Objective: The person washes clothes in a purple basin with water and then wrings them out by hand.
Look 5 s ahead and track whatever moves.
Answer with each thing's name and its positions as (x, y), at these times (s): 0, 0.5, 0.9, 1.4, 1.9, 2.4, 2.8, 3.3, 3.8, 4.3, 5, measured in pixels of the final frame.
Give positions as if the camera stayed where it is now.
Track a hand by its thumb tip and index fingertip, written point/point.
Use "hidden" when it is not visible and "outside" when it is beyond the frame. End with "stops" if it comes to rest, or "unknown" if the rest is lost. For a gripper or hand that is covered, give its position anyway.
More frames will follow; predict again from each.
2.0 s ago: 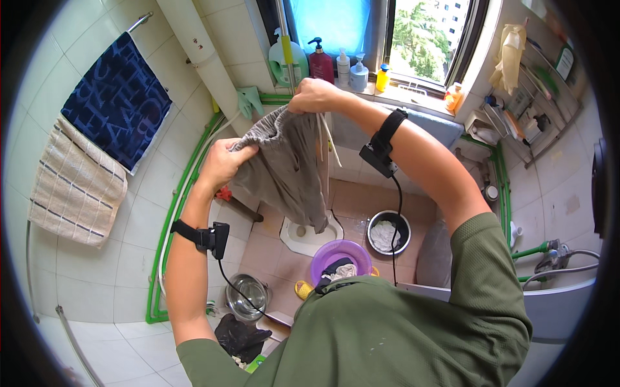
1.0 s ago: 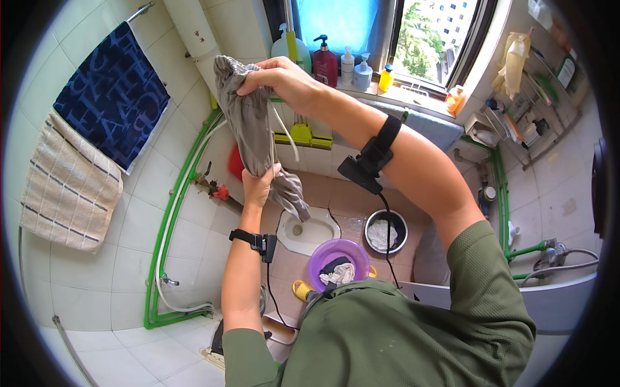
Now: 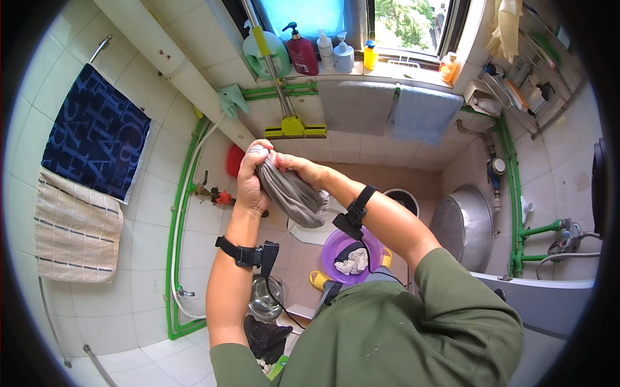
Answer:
grey drawstring shorts: (289, 192) (302, 194) (306, 211) (315, 159) (294, 175) (259, 161) (271, 161) (279, 176) (278, 152) (262, 185) (263, 192)
left hand: (261, 151)/(270, 142) (249, 183)/(241, 139) (271, 182)/(267, 178) (278, 190)/(278, 188) (275, 174)/(268, 145) (249, 195)/(307, 177) (296, 192)/(305, 184) (302, 190)/(303, 181) (290, 175)/(284, 180) (253, 162)/(257, 162) (244, 177)/(254, 166)
right hand: (277, 156)/(261, 163) (278, 181)/(274, 185) (269, 210)/(278, 208) (291, 184)/(294, 179) (280, 172)/(288, 167) (230, 153)/(246, 156) (243, 155)/(255, 154) (248, 152)/(256, 151) (258, 143)/(275, 145) (310, 194)/(312, 214) (283, 168)/(271, 173)

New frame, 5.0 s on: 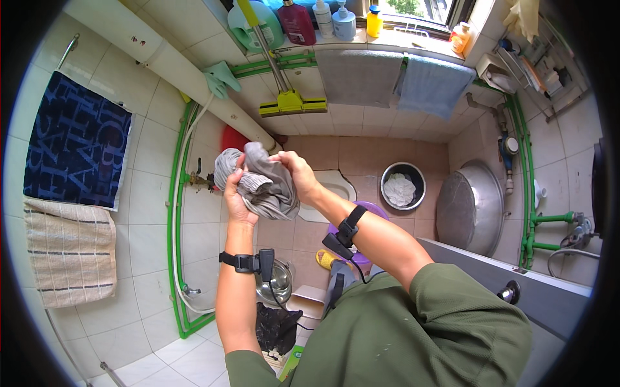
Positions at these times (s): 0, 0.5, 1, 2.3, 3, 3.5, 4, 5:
grey drawstring shorts: (260, 184) (260, 177) (257, 159) (253, 152) (267, 172) (347, 233) (352, 227) (352, 227)
white T-shirt: (399, 190) (399, 190) (399, 190) (399, 190) (399, 190) (399, 190) (399, 190) (389, 171)
left hand: (237, 170)/(248, 156) (237, 155)/(253, 156) (267, 159)/(269, 149) (260, 148)/(256, 159) (279, 174)/(269, 180) (346, 242)/(338, 229) (359, 258)/(354, 248) (353, 209)/(339, 184)
right hand: (280, 155)/(267, 161) (293, 150)/(268, 169) (258, 205)/(258, 201) (272, 180)/(271, 173) (295, 208)/(294, 177) (395, 216)/(397, 210) (388, 199)/(394, 189) (392, 175)/(389, 172)

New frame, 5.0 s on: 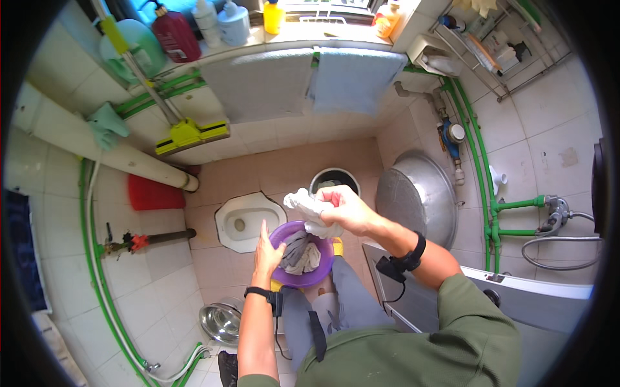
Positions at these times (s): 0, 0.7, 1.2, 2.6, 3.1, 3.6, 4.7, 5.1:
white T-shirt: (315, 211) (152, 217) (116, 230) (121, 243) (135, 247) (120, 292) (142, 185) (164, 249)
left hand: (284, 244)/(261, 220) (50, 279)/(48, 261) unknown
right hand: (320, 214)/(315, 210) (203, 131)/(184, 120) (176, 53)/(168, 64) outside unknown

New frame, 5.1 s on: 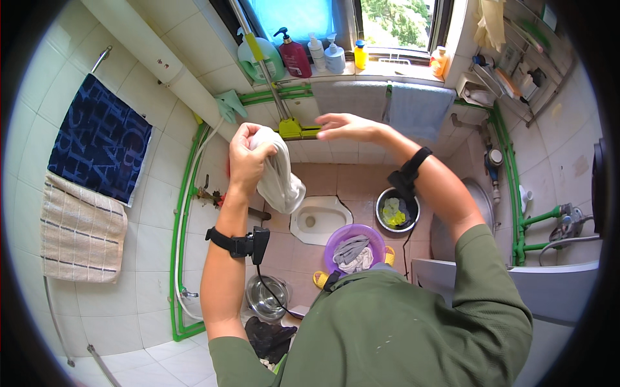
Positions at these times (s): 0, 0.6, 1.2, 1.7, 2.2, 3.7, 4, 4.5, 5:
white T-shirt: (277, 172) (283, 187) (279, 195) (307, 184) (294, 185) (279, 185) (247, 166) (280, 177) (284, 166)
left hand: (272, 145)/(267, 131) (240, 145)/(241, 134) (260, 153)/(268, 138) (262, 165)/(263, 167) (254, 183)/(256, 158) (245, 185)/(263, 166) (242, 192)/(283, 168) (299, 193)/(299, 195) (297, 191)/(292, 196)
right hand: (322, 139)/(318, 123) (256, 185)/(255, 183) (263, 199)/(267, 204) (282, 196)/(286, 194) (272, 190)/(281, 188) (255, 188)/(259, 186) (223, 170)/(248, 172) (247, 162)/(260, 165) (278, 161)/(282, 163)

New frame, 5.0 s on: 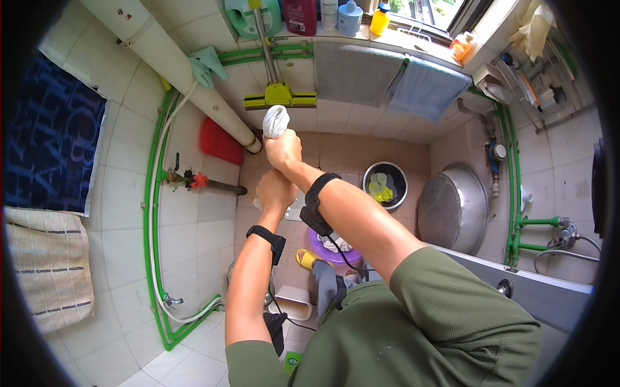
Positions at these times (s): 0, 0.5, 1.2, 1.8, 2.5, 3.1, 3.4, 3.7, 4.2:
white T-shirt: (277, 145) (261, 169) (259, 180) (246, 162) (254, 170) (250, 175) (238, 168) (250, 169) (245, 153)
left hand: (293, 177)/(286, 182) (269, 165)/(273, 165) (273, 152)/(281, 156) (246, 147)/(247, 154) (235, 157)/(252, 153) (236, 158)/(240, 163) (258, 154)/(263, 139) (260, 146)/(266, 150) (269, 143)/(271, 147)
right hand: (270, 139)/(273, 141) (261, 138)/(253, 159) (269, 217)/(260, 212) (264, 191)/(271, 186) (261, 195)/(248, 165) (295, 142)/(275, 152) (258, 148)/(258, 156) (285, 134)/(273, 149) (265, 199)/(261, 193)

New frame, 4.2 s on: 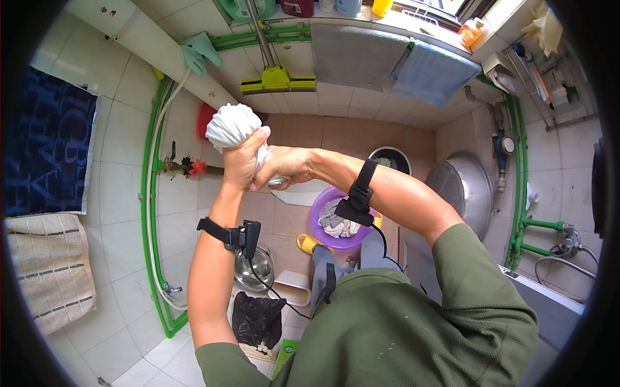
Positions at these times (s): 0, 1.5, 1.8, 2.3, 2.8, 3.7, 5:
white T-shirt: (242, 137) (307, 186) (326, 224) (334, 226) stops
pale green and neon yellow garment: (386, 163) (386, 163) (386, 163) (379, 170) (382, 174) (325, 183) (284, 198)
left hand: (261, 130)/(264, 134) (317, 200)/(310, 195) (341, 226)/(332, 216) (348, 243)/(341, 236) (340, 237)/(337, 233) (319, 201)/(300, 180) (275, 185)/(279, 190)
right hand: (256, 190)/(252, 183) (373, 185)/(377, 178) (393, 212)/(395, 208) (380, 178)/(389, 173) (389, 179)/(389, 181) (337, 169)/(338, 168) (303, 210)/(285, 177)

